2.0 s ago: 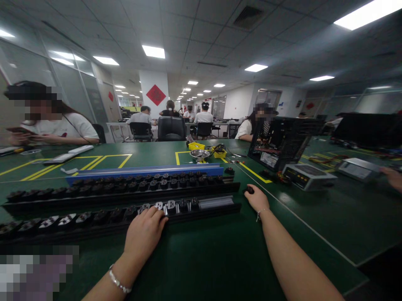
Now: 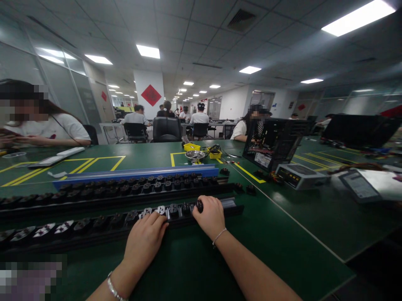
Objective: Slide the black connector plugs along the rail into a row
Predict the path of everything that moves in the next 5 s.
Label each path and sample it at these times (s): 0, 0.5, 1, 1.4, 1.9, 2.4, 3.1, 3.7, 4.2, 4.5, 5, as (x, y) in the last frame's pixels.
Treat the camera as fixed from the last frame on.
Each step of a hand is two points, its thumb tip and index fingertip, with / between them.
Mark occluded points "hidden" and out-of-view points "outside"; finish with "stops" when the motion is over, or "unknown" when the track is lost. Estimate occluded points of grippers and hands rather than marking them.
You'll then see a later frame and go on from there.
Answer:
black connector plug: (200, 206) (202, 204) (205, 203) (205, 203) (207, 203) (210, 202) (210, 201) (212, 200) stops
right hand: (197, 207)/(198, 204) (199, 207)/(200, 199) (204, 206)/(202, 198) (204, 206)/(203, 198) (206, 205)/(205, 197) (210, 205)/(208, 196) (211, 205)/(208, 195) (213, 204)/(209, 195) stops

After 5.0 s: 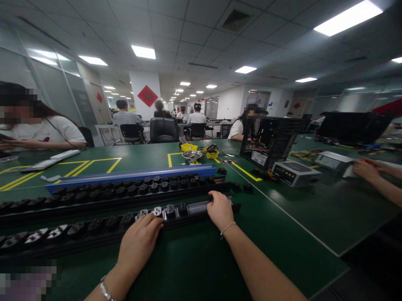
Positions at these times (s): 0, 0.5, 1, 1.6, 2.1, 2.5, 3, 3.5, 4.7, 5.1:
black connector plug: (211, 199) (212, 198) (216, 198) (220, 197) (222, 197) (223, 196) (225, 195) (229, 194) (233, 193) (242, 192)
right hand: (213, 203)/(208, 194) (215, 203)/(210, 193) (217, 202)/(213, 196) (221, 201)/(217, 195) (222, 201)/(218, 195) (224, 200)/(220, 194) (226, 199)/(223, 193) (230, 198)/(227, 190) (234, 197)/(232, 189) (243, 196)/(242, 188)

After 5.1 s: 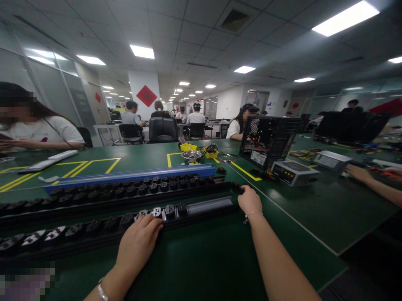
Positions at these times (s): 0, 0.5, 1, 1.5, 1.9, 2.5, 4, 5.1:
black connector plug: (241, 191) (245, 191) (237, 183) stops
black connector plug: (182, 210) (182, 210) (182, 210) (182, 210) (182, 210) (185, 208) (201, 201) (221, 197)
left hand: (161, 225)/(162, 222) (161, 226)/(162, 222) (161, 226)/(162, 223) (161, 226)/(162, 223) (161, 226)/(163, 223) (160, 225)/(163, 223) (154, 220)/(154, 205) unknown
right hand: (243, 196)/(241, 188) (244, 195)/(247, 188) (236, 186)/(237, 180) (240, 181)/(242, 176) (196, 201)/(195, 191) (183, 208)/(181, 204) (201, 203)/(200, 196) (219, 200)/(223, 192)

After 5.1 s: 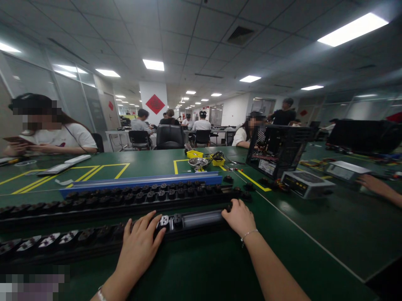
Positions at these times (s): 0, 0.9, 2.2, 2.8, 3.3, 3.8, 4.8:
black connector plug: (229, 207) (234, 206) (252, 205) (256, 197) (250, 196) (254, 190) (255, 195)
right hand: (227, 210)/(231, 202) (232, 208)/(236, 200) (250, 206)/(253, 202) (255, 197)/(260, 195) (249, 200)/(251, 190) (252, 191)/(254, 185) (178, 222)/(174, 219)

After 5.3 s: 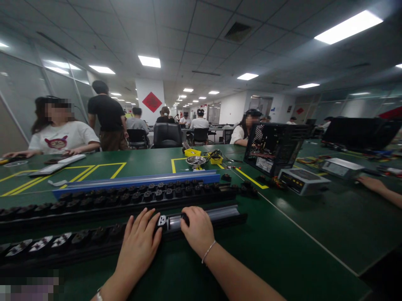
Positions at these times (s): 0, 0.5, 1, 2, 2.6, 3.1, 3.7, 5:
black connector plug with gray face: (185, 217) (190, 214) (195, 213) (200, 212) (205, 210) (207, 210) (210, 210) (217, 210)
right hand: (184, 219)/(182, 213) (189, 217)/(188, 213) (194, 215)/(193, 210) (199, 215)/(199, 213) (203, 214)/(206, 209) (205, 213)/(209, 211) (209, 212)/(212, 209) (215, 211)/(219, 212)

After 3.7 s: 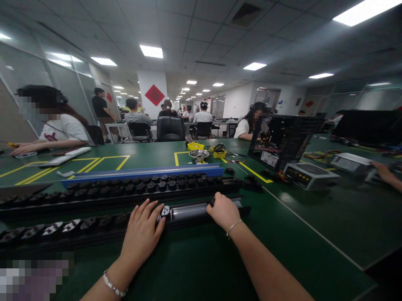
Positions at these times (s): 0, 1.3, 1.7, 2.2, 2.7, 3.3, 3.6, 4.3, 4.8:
black connector plug with gray face: (212, 202) (220, 202) (220, 201) (220, 202) (222, 201) (227, 200) (228, 200) (233, 198) (237, 197)
right hand: (211, 205)/(214, 202) (218, 204)/(221, 205) (218, 203)/(222, 204) (218, 203)/(222, 203) (220, 203)/(224, 202) (225, 201)/(230, 201) (225, 201)/(231, 200) (230, 200)/(235, 199) (233, 200)/(239, 199)

